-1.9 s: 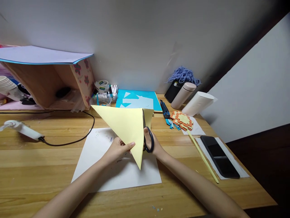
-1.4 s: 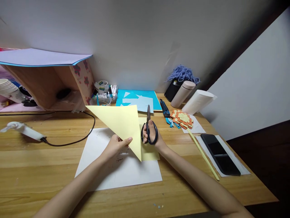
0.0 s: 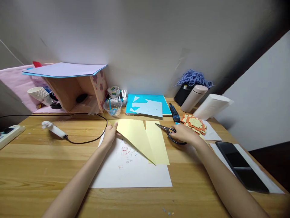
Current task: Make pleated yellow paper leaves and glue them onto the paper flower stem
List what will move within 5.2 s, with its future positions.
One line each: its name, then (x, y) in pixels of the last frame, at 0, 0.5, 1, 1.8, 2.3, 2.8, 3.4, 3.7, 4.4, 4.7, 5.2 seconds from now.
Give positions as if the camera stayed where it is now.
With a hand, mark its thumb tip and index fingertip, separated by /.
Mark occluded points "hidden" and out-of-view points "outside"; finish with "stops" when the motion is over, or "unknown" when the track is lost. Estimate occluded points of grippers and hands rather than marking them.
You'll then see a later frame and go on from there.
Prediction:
large yellow paper sheet: (136, 135) (134, 140) (134, 147) (140, 142) (148, 127) (146, 133) (142, 139) (139, 135) (134, 146) (135, 136) (133, 135)
yellow rectangular paper strip: (157, 142) (158, 142) (159, 143) (150, 108) stops
black scissors: (171, 133) (178, 137) stops
left hand: (120, 122)/(119, 130) (119, 123)/(116, 130) (124, 125)/(122, 129) (123, 125)/(118, 131) (124, 123)/(126, 123) (122, 128)/(123, 129) (128, 148)/(132, 151) (135, 152)/(139, 152) (127, 137)/(121, 125) (125, 134)/(118, 122) (121, 162)/(120, 156)
right hand: (171, 134)/(175, 135) (157, 141)/(154, 129) (155, 132)/(157, 128) (151, 121)/(151, 123) (157, 133)/(160, 139) (151, 135)/(164, 139) (154, 122)/(156, 125) (151, 161)/(144, 148) (147, 165)/(146, 167) (153, 149)/(147, 149) (145, 141)/(146, 141)

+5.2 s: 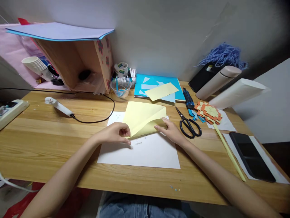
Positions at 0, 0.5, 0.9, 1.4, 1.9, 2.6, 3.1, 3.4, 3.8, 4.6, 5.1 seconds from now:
left hand: (131, 144)/(129, 137) (128, 135)/(125, 137) (129, 134)/(124, 137) (124, 138)/(120, 137) (122, 140)/(117, 137) (122, 138)/(133, 138) (124, 140)/(131, 137) (127, 136)/(126, 137) (125, 137)/(126, 136) (120, 137)/(120, 132) (119, 137)/(119, 131)
right hand: (156, 126)/(156, 125) (154, 124)/(157, 126) (154, 123)/(157, 126) (154, 123)/(157, 125) (154, 124)/(157, 126) (155, 124)/(147, 125) (137, 153)/(130, 138) (137, 152)/(130, 138) (150, 146)/(143, 133) (132, 156)/(121, 145) (160, 143)/(149, 133)

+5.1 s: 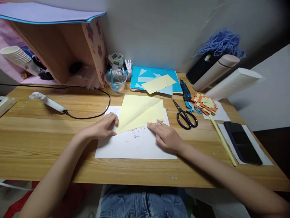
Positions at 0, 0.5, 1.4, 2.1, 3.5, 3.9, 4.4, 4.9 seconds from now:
large yellow paper sheet: (140, 111) (142, 112) (147, 120) (149, 114) (149, 114) (149, 114) (152, 115) (150, 114)
left hand: (116, 132)/(116, 126) (131, 119)/(128, 112) (132, 133)/(140, 133) (137, 121)/(132, 127) (138, 121)/(131, 125) (137, 121)/(131, 119) (137, 120)/(134, 111) (137, 121)/(132, 113)
right hand: (158, 135)/(147, 127) (175, 118)/(169, 116) (170, 127)/(163, 128) (169, 127)/(172, 131) (169, 128)/(172, 132) (176, 132)/(179, 134) (183, 136)/(181, 131) (147, 145)/(139, 134)

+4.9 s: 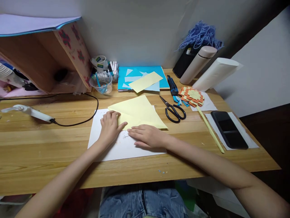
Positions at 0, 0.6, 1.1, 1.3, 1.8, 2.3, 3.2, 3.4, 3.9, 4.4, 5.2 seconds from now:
large yellow paper sheet: (137, 114) (137, 115) (134, 111) (133, 111) (133, 112) (133, 112) (133, 112) (134, 112) (133, 113) (136, 128) (122, 127)
left hand: (125, 122)/(120, 115) (125, 122)/(120, 114) (160, 150)/(155, 128) (144, 143)/(141, 125) (118, 136)/(117, 124) (114, 138)/(119, 128) (113, 139)/(117, 128) (115, 135)/(117, 129) (135, 129)/(137, 118) (118, 130)/(120, 135) (118, 148)/(114, 132)
right hand: (135, 144)/(128, 135) (166, 141)/(157, 135) (158, 133)/(154, 130) (158, 132)/(154, 131) (159, 133)/(154, 131) (127, 131)/(122, 130) (160, 132)/(153, 130) (176, 133)/(169, 132) (158, 111)/(155, 108) (160, 115)/(149, 109) (145, 139)/(141, 138)

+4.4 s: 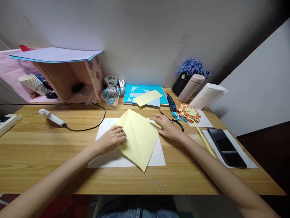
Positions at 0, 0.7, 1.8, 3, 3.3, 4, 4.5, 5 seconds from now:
large yellow paper sheet: (137, 137) (126, 135) (119, 124) stops
left hand: (121, 137)/(123, 142) (120, 155)/(118, 139) (103, 142)/(103, 145) (113, 151)/(120, 139) (113, 151)/(120, 139) (97, 142)/(97, 143) (99, 142)/(95, 146) (96, 142)/(91, 144)
right hand: (160, 127)/(150, 121) (145, 148)/(142, 147) (127, 123)/(127, 125) (130, 123)/(128, 123) stops

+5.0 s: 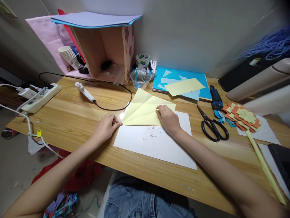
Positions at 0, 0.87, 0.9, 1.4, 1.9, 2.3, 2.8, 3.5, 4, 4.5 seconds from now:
left hand: (122, 123)/(117, 124) (122, 124)/(117, 124) (122, 123)/(117, 124) (122, 123)/(117, 124) (122, 123)/(117, 124) (122, 123)/(117, 124) (122, 123)/(117, 124) (146, 120)/(142, 117) (146, 119)/(145, 114) (148, 124)/(158, 117)
right hand: (159, 111)/(157, 111) (139, 137)/(130, 127) (140, 136)/(131, 127) (169, 135)/(158, 126) (126, 136)/(123, 126) (158, 133)/(153, 126) (179, 134)/(173, 128) (162, 114)/(166, 118) (161, 114)/(164, 117) (163, 113)/(162, 112)

